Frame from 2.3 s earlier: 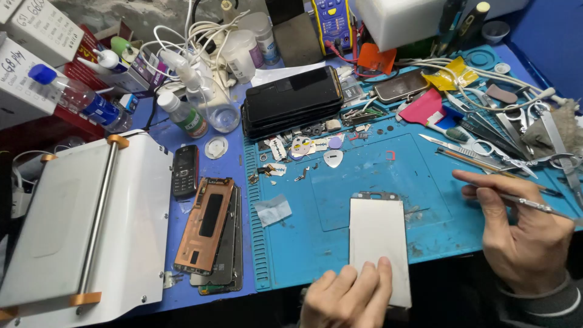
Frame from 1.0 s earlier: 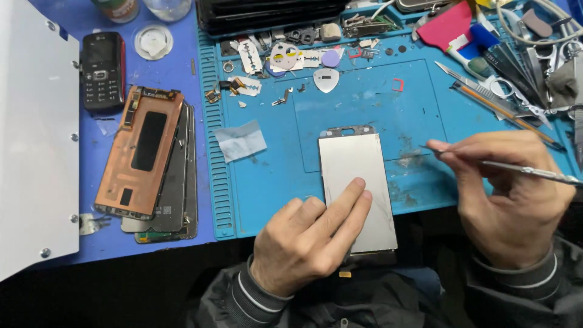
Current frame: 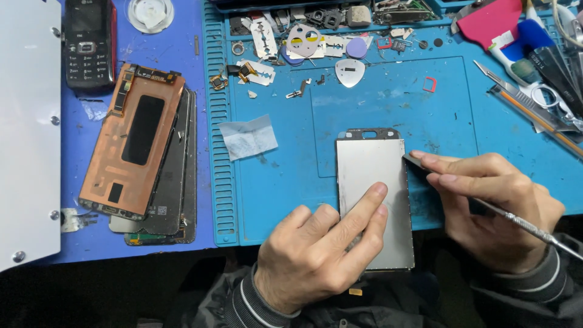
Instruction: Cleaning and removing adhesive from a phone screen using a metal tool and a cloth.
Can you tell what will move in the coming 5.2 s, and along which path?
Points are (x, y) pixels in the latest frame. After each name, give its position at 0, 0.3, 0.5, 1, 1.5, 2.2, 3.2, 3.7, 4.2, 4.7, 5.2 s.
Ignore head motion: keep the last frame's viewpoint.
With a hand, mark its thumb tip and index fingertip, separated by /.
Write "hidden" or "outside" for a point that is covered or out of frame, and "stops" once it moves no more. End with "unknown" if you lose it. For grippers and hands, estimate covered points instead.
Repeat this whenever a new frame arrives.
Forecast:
metal spatula tool: (510, 217) (505, 219) (504, 218) (505, 210) (512, 210) (507, 213) (502, 210) (501, 209) (488, 201) (482, 205) (479, 212)
white-backed phone screen: (373, 200) (373, 201) (374, 201) (377, 203) (379, 203) (379, 205) (379, 205) (379, 206) (384, 198) (381, 202) (386, 207)
left hand: (372, 217)/(380, 216) (371, 217)/(379, 215) (370, 218)/(381, 216) (371, 217)/(382, 217) (374, 217)/(383, 218) (374, 220)/(384, 218) (375, 220)/(384, 219) (375, 222)/(386, 219) (386, 217)/(392, 214) (376, 212)/(389, 216) (383, 217)/(390, 216)
right hand: (434, 173)/(445, 182) (427, 180)/(452, 190) (429, 176)/(447, 189) (443, 173)/(438, 179) (438, 174)/(450, 181) (435, 179)/(444, 184) (437, 172)/(441, 181) (437, 172)/(439, 182) (448, 181)/(429, 176) (446, 179)/(422, 174) (446, 180)/(425, 178)

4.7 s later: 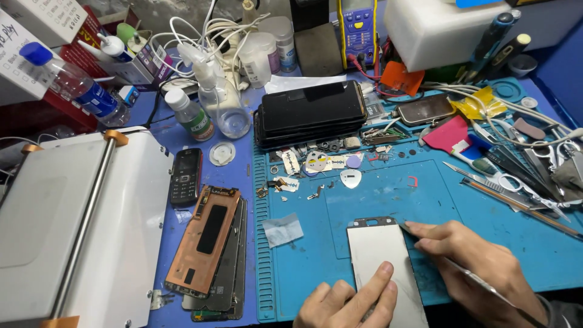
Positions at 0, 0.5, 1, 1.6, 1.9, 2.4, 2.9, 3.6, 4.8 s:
metal spatula tool: (474, 277) (469, 281) (471, 278) (478, 281) (484, 274) (475, 283) (474, 282) (470, 286) (470, 231)
left hand: (382, 284)/(393, 287) (384, 286)/(392, 287) (382, 286)/(389, 281) (381, 283)/(389, 281) (379, 284)/(389, 281) (381, 285)/(389, 280) (380, 284)/(389, 281) (380, 284)/(388, 281) (293, 310)/(335, 269)
right hand: (438, 255)/(418, 251) (436, 255)/(419, 255) (424, 248)/(421, 250) (426, 253)/(427, 257) (424, 249)/(433, 253) (425, 255)/(429, 258) (424, 255)/(429, 259) (424, 258)/(422, 258) (481, 228)/(487, 214)

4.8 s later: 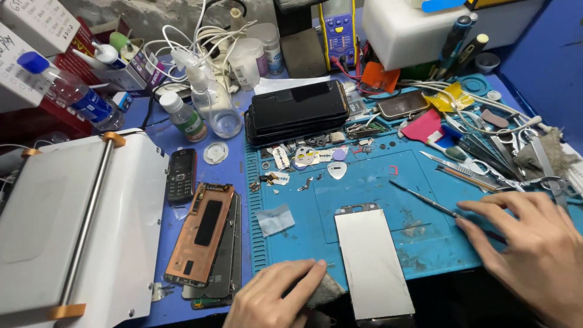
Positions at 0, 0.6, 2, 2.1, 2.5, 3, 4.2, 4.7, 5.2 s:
gray cleaning cloth: (323, 292) (325, 290) (341, 314) (344, 319) (373, 318) outside (394, 231) (396, 239) (395, 233)
left hand: (286, 307)/(324, 263) (326, 290)/(319, 277) (343, 301)/(329, 286) (341, 292)/(326, 280) (335, 292)/(328, 279) unknown
right hand: (458, 218)/(463, 205) (358, 287)/(341, 282) outside outside (385, 294)/(360, 300) outside (414, 248)/(404, 240) (422, 256)/(402, 245) (422, 251)/(400, 243)

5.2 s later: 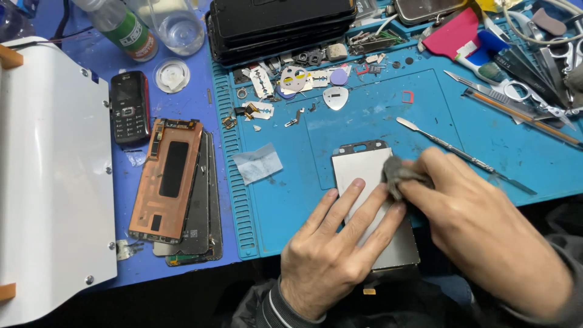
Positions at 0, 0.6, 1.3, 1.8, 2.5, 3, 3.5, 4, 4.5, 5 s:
white-backed phone screen: (373, 206) (372, 208) (380, 227) (377, 227) (380, 226) (381, 227) (386, 230) (383, 229) (384, 230) (377, 221)
left hand: (382, 226)/(402, 207) (380, 226)/(401, 207) (388, 239)/(405, 223) (384, 241)/(405, 222) (387, 241)/(407, 221) (387, 242)/(407, 222) (389, 247)/(409, 224) (387, 246)/(409, 224) (389, 249)/(409, 224) (382, 240)/(404, 219)
right hand: (428, 193)/(403, 185) (425, 192)/(395, 178) (417, 201)/(401, 200) (417, 205)/(401, 199) (422, 204)/(405, 199) (427, 207)/(401, 197) (428, 208)/(404, 199) (421, 205)/(400, 195) (420, 204)/(402, 195) (418, 197)/(403, 192)

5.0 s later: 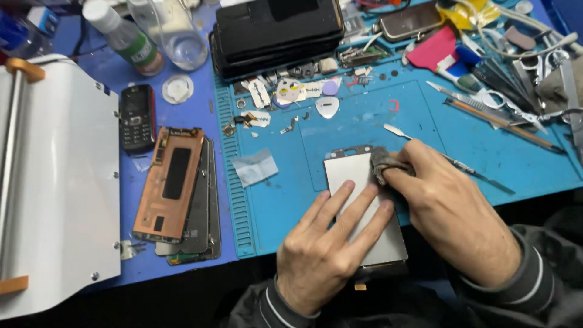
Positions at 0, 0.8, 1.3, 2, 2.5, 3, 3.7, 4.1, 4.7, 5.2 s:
gray cleaning cloth: (384, 163) (386, 175) (387, 168) (378, 177) (371, 166) (369, 167) (355, 177) (345, 181) (347, 182) (350, 197)
left hand: (370, 227)/(391, 208) (366, 222)/(384, 207) (369, 220)/(385, 208) (364, 221)/(379, 220) (364, 217)/(378, 218) (358, 215)/(378, 218) (361, 233)/(379, 221) (369, 229)/(382, 226) (367, 239)/(381, 224) (368, 240)/(383, 225)
right hand: (405, 191)/(392, 187) (418, 203)/(398, 198) (422, 201)/(400, 197) (399, 198)/(398, 203) (405, 194)/(386, 190) (399, 193)/(381, 192) (370, 196)/(374, 199) (360, 199)/(365, 201) (356, 202)/(363, 203) (363, 212)/(372, 215)

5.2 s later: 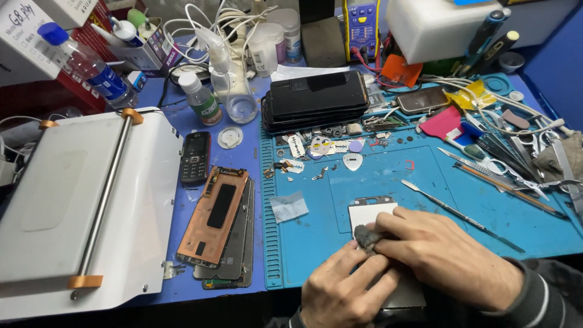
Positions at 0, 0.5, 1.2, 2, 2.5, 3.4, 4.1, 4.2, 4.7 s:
gray cleaning cloth: (368, 237) (377, 226) (368, 212) (368, 211) (371, 217) (369, 208) (361, 229) (354, 217) (358, 216)
white-backed phone screen: (385, 251) (380, 249) (371, 248) (370, 246) (371, 247) (371, 247) (374, 250) (376, 254) (386, 252)
left hand: (387, 274)/(400, 263) (387, 299)/(398, 259) (370, 261)/(386, 264) (371, 263)/(385, 263) (373, 264)/(386, 264) (369, 263)/(385, 264) (375, 270)/(389, 264) (377, 273)/(392, 266) (384, 273)/(391, 287)
right hand: (381, 251)/(388, 255) (394, 245)/(392, 244) (400, 217)/(376, 220) (392, 218)/(377, 218) (394, 228)/(383, 226) (387, 224)/(384, 225) (371, 241)/(374, 239) stops

